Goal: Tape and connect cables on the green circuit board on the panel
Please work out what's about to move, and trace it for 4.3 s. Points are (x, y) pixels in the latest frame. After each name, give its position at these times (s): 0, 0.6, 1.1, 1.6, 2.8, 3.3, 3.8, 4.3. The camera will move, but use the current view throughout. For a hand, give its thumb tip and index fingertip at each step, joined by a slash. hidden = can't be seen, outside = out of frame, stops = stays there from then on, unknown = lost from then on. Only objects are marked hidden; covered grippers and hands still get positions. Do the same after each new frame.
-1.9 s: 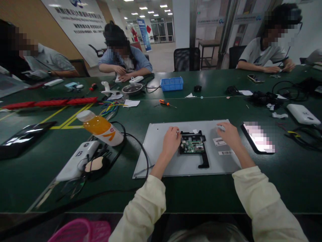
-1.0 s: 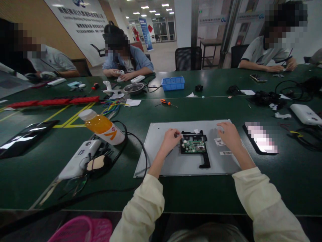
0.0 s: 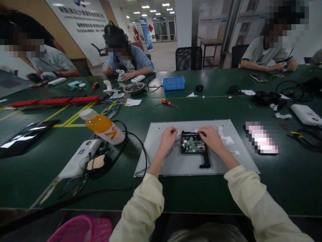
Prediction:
small white tape piece: (197, 131) (210, 129) hidden hidden hidden hidden hidden hidden
left hand: (177, 131)/(177, 133) (174, 132)/(175, 134) (185, 134)/(184, 126) (192, 153)/(192, 131) (174, 135)/(176, 134) (176, 134)/(179, 133) (180, 135)/(182, 134) (180, 135)/(181, 133)
right hand: (201, 134)/(196, 133) (215, 131)/(211, 131) (203, 146)/(200, 128) (202, 152)/(198, 130) (211, 136)/(210, 129) (212, 136)/(210, 129) (212, 136)/(209, 129) (215, 134)/(211, 127)

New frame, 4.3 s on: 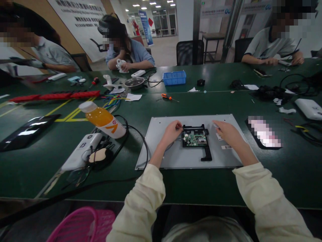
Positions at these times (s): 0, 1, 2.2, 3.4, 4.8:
long white tape strip: (222, 125) (222, 125) (222, 125) (220, 133) hidden
small white tape piece: hidden (217, 124) (196, 125) stops
left hand: (181, 129)/(182, 127) (180, 125)/(182, 122) (193, 138)/(189, 123) (191, 142)/(190, 130) (211, 166)/(213, 149)
right hand: (216, 128)/(213, 121) (218, 123)/(216, 123) (200, 127)/(196, 127) (230, 131)/(227, 124) (214, 164)/(209, 148)

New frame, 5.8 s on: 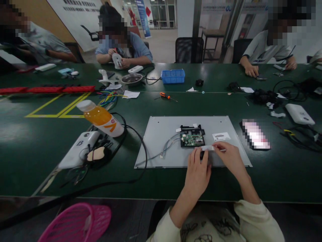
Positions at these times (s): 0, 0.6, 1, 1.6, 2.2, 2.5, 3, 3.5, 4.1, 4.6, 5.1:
long white tape strip: (208, 148) (221, 135) hidden hidden (216, 123) hidden hidden hidden hidden hidden hidden
small white tape piece: (195, 126) (195, 126) (195, 126) (196, 124) (210, 123) hidden hidden hidden hidden (210, 124) (209, 124)
small white tape piece: (178, 130) (178, 130) (175, 126) (174, 128) (169, 125) hidden hidden hidden (173, 126) stops
left hand: (207, 166)/(209, 152) (181, 127)/(183, 120) (177, 124)/(178, 123) (178, 130)/(178, 129) (171, 126)/(171, 124) (184, 126)/(181, 118) (191, 131)/(186, 122) (181, 126)/(178, 119) (172, 128)/(173, 119) (172, 129)/(173, 122) (172, 130)/(174, 125)
right hand: (215, 148)/(212, 146) (231, 142)/(229, 138) (203, 129)/(199, 124) (201, 125)/(196, 124) (215, 125)/(211, 122) (206, 129)/(205, 122) (208, 127)/(206, 122) (208, 128)/(205, 122) (210, 127)/(206, 121) (213, 127)/(209, 122) (211, 128)/(207, 124)

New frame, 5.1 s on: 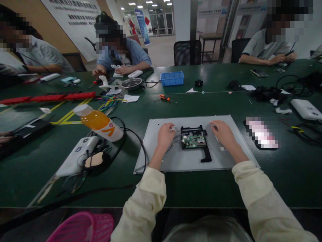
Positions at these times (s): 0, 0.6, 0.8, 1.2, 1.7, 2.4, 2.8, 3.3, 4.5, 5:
long white tape strip: hidden hidden hidden hidden hidden hidden hidden hidden (220, 129) (221, 140)
small white tape piece: (211, 124) (212, 122) (212, 122) (211, 122) (211, 123) (212, 123) (212, 123) hidden (198, 127) (198, 127)
small white tape piece: (174, 128) (176, 127) (178, 128) (180, 130) (180, 130) (180, 130) (179, 130) hidden hidden hidden
left hand: (172, 131)/(175, 127) (175, 128)/(176, 126) (176, 128)/(177, 126) (179, 129)/(180, 130) (180, 131)/(179, 129) (181, 130)/(181, 132) (179, 128)/(180, 130) (183, 127)/(182, 123) (193, 135)/(190, 122) (192, 131)/(193, 121)
right hand: (213, 127)/(209, 124) (214, 126)/(209, 125) (213, 126)/(208, 126) (213, 127)/(208, 126) (213, 127)/(208, 126) (213, 127)/(211, 124) (215, 124)/(211, 124) (201, 126)/(197, 125) (221, 129)/(214, 125) (223, 132)/(223, 131)

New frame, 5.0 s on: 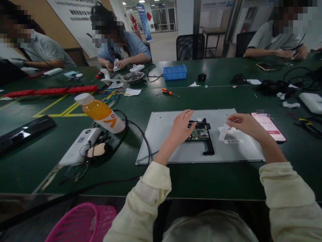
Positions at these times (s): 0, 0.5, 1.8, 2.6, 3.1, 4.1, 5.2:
long white tape strip: (223, 132) (210, 142) (215, 143) (217, 144) (211, 143) (210, 143) (212, 140)
left hand: (194, 123)/(195, 112) (202, 130)/(209, 126) (210, 142)/(216, 140) (210, 147)/(215, 146) (207, 145)/(213, 144) (205, 145)/(208, 144) (207, 144)/(205, 145)
right hand: (226, 124)/(226, 124) (217, 140)/(215, 138) (217, 140)/(218, 138) (219, 135)/(219, 135) (216, 142)/(212, 144) (217, 142)/(213, 143) (214, 140)/(213, 138)

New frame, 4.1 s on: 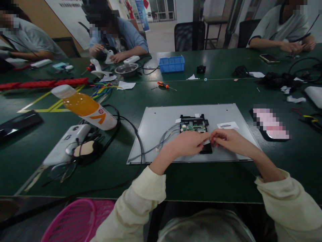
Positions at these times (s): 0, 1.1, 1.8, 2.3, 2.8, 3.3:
long white tape strip: (207, 142) (210, 139) (228, 118) stops
small white tape piece: (197, 116) (197, 116) (197, 116) (197, 116) (197, 115) (216, 113)
left hand: (202, 144)/(205, 143) (204, 143)/(202, 144) (173, 116)/(174, 114) (179, 120)/(178, 119) (175, 118)/(176, 118) (169, 118)/(170, 119)
right hand: (215, 141)/(211, 142) (212, 138)/(210, 136) (233, 121)/(236, 114) (211, 121)/(207, 115) (199, 117)/(195, 118) (221, 114)/(214, 113)

